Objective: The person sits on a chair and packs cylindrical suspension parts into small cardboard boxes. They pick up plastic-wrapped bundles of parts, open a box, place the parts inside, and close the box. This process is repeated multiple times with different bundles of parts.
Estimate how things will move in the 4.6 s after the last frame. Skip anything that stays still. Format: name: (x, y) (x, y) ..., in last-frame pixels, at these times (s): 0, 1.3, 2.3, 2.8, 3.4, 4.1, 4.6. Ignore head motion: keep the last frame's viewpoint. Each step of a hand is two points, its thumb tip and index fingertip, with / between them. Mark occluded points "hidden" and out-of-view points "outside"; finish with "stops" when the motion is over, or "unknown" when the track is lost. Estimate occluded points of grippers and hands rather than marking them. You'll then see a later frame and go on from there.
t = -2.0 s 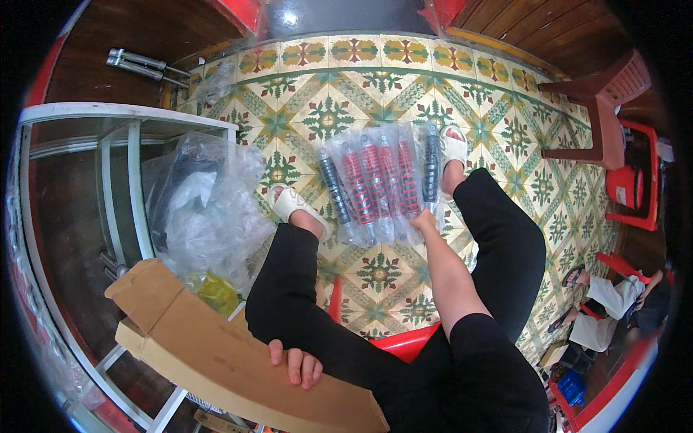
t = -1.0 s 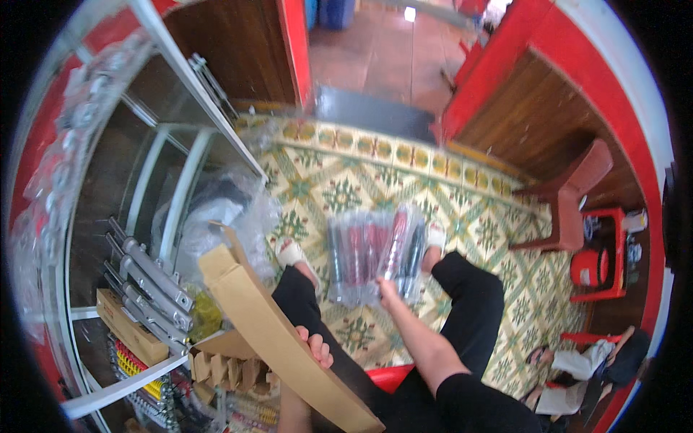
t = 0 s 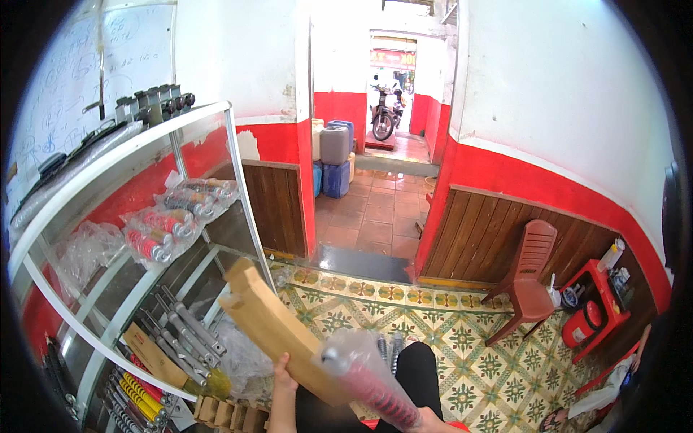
long brown cardboard box: (284, 338) (302, 346) (309, 349) (313, 351) (311, 350) (319, 350) (320, 351)
plastic-wrapped red shock absorber: (374, 388) (364, 431) (451, 384) (460, 375) (451, 387) (438, 385) (440, 387)
left hand: (285, 354)/(287, 343) (314, 379)/(304, 358) (320, 383)/(311, 361) stops
right hand: (394, 424)/(392, 414) outside/(365, 420) (440, 408)/(437, 388) (453, 396)/(447, 379) (470, 368)/(477, 342) (451, 365)/(463, 342) (459, 361)/(450, 355)

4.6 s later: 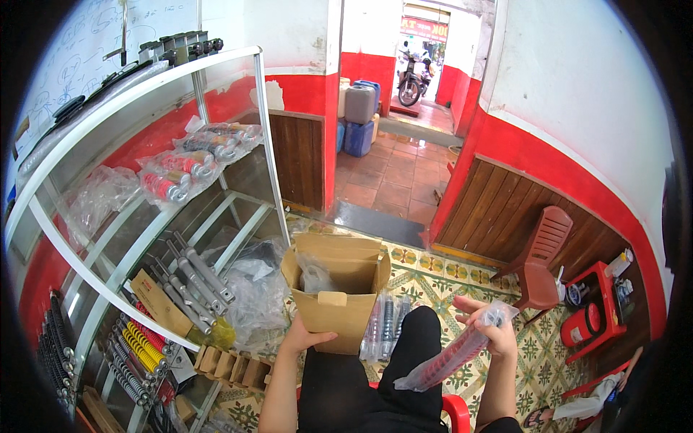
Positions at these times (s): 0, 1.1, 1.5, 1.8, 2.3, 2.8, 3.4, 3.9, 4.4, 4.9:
long brown cardboard box: (336, 301) (356, 303) (361, 311) (361, 318) (342, 315) (335, 318) (344, 315) (355, 312) (328, 309) (322, 321)
plastic-wrapped red shock absorber: (455, 353) (540, 210) (507, 246) (456, 235) (375, 263) (354, 287) (363, 305) (364, 324) (336, 324) hidden
left hand: (336, 338)/(328, 306) (343, 337)/(335, 306) (347, 341)/(341, 306) (348, 344)/(342, 309) (338, 340)/(331, 309) (336, 342)/(333, 314) (334, 330)/(297, 285) (336, 349)/(305, 305) (301, 336)/(290, 307) (301, 328)/(286, 297)

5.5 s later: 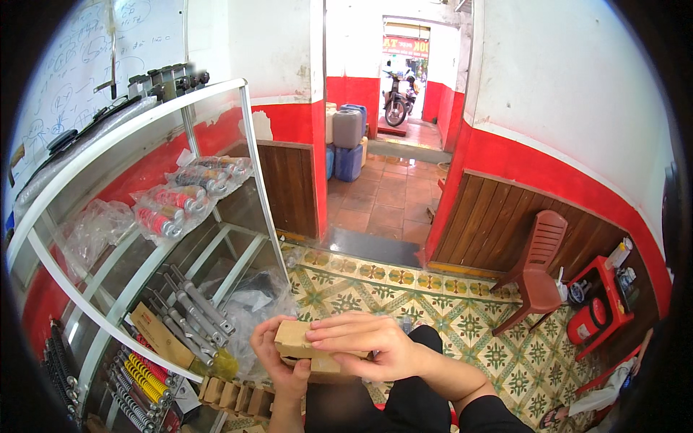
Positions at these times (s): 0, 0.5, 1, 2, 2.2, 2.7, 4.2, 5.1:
long brown cardboard box: (319, 349) (323, 352) (318, 354) (318, 347) (317, 344) (316, 342) (329, 340) (337, 341)
left hand: (308, 361)/(263, 321) (300, 370)/(293, 343) (294, 364)/(291, 352) (292, 365)/(287, 349) (307, 362)/(290, 344) (313, 357)/(291, 344) (305, 341)/(294, 337) (337, 354)/(316, 332)
right hand: (341, 356)/(317, 344) (348, 367)/(321, 356) (340, 366)/(317, 359) (327, 372)/(314, 356) (324, 363)/(317, 351) (322, 357)/(321, 340) (343, 368)/(350, 338) (345, 372)/(354, 339)

